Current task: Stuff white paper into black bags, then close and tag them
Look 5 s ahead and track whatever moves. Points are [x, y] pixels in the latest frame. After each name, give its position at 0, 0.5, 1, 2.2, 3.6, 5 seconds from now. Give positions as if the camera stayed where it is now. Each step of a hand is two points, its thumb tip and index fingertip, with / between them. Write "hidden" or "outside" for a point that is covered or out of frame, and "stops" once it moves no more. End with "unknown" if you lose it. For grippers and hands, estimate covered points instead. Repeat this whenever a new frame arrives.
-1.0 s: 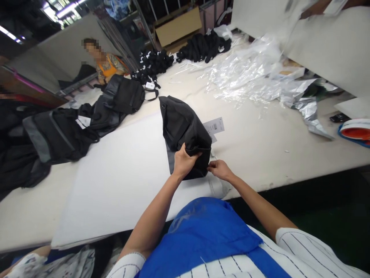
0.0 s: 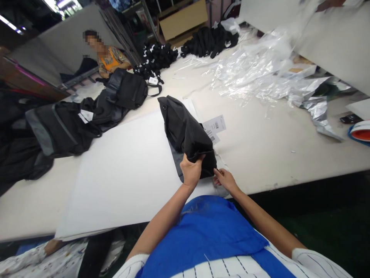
left hand: [203, 154]/[195, 151] [193, 147]/[187, 145] [194, 150]/[190, 147] [199, 153]/[193, 151] [192, 153]/[187, 152] [202, 149]/[197, 147]
right hand: [213, 170]/[215, 175] [208, 162]/[210, 157] [218, 165]/[222, 154] [205, 170]/[204, 171] [211, 175]/[204, 171] [201, 182]/[201, 191]

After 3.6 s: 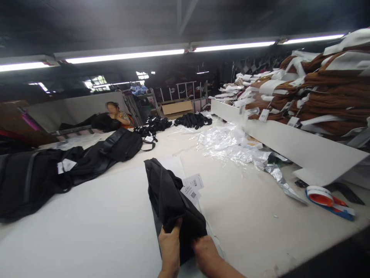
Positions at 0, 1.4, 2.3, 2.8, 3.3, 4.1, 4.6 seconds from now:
black bag with grey lining: [172, 207] [173, 198] [163, 200] [157, 205] [155, 218] [157, 211] [229, 195]
left hand: [179, 217]/[173, 216] [189, 212]/[183, 210] [174, 209]/[168, 206] [159, 228]/[155, 223] [128, 257]/[135, 244] [112, 260]/[121, 255] [192, 180]/[186, 180]
right hand: [199, 254]/[191, 246] [188, 267]/outside unknown

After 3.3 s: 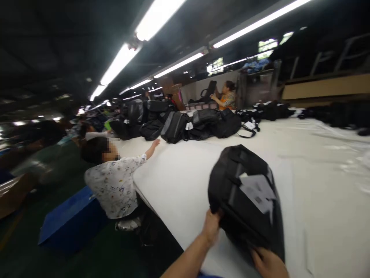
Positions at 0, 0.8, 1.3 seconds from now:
black bag with grey lining: [246, 202] [243, 197] outside
left hand: [222, 209]/[224, 204] [204, 197]/[207, 199] [319, 208]/[299, 199]
right hand: [248, 245]/[244, 244] [308, 238]/[303, 240] outside

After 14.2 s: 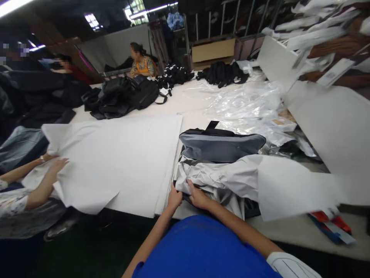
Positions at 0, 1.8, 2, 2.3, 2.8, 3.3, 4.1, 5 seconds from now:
black bag with grey lining: [221, 161] [210, 157] [211, 156] [219, 164] stops
white stuffing paper: [246, 182] [217, 182] [218, 183] [226, 181] [213, 182] [219, 184] [220, 184] [213, 187]
left hand: [180, 190]/[176, 182] [235, 173]/[232, 173] [235, 173]/[233, 173] [237, 187]/[239, 174] [227, 202]/[233, 190] [195, 192]/[191, 175] [189, 194]/[188, 191] [193, 173]/[194, 164]
right hand: [191, 198]/[187, 180] [260, 198]/[257, 195] [265, 202]/[261, 199] [260, 213]/[262, 197] [244, 203]/[238, 201] [229, 197]/[229, 184] [204, 193]/[202, 193] [218, 183]/[221, 179]

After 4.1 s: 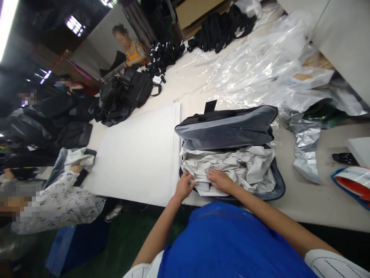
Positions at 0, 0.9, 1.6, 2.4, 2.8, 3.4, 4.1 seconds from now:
white stuffing paper: [228, 170] [219, 175] [220, 174] [220, 171] [222, 173] stops
left hand: [196, 184]/[194, 181] [197, 163]/[196, 154] [199, 157]/[194, 153] [205, 186]/[203, 170] [205, 192]/[209, 179] [197, 187]/[202, 183] [206, 186]/[210, 183]
right hand: [212, 181]/[209, 181] [222, 171]/[226, 166] [229, 159]/[249, 149] [248, 180]/[257, 161] [248, 186]/[248, 166] [255, 191]/[249, 170] [239, 197]/[238, 195]

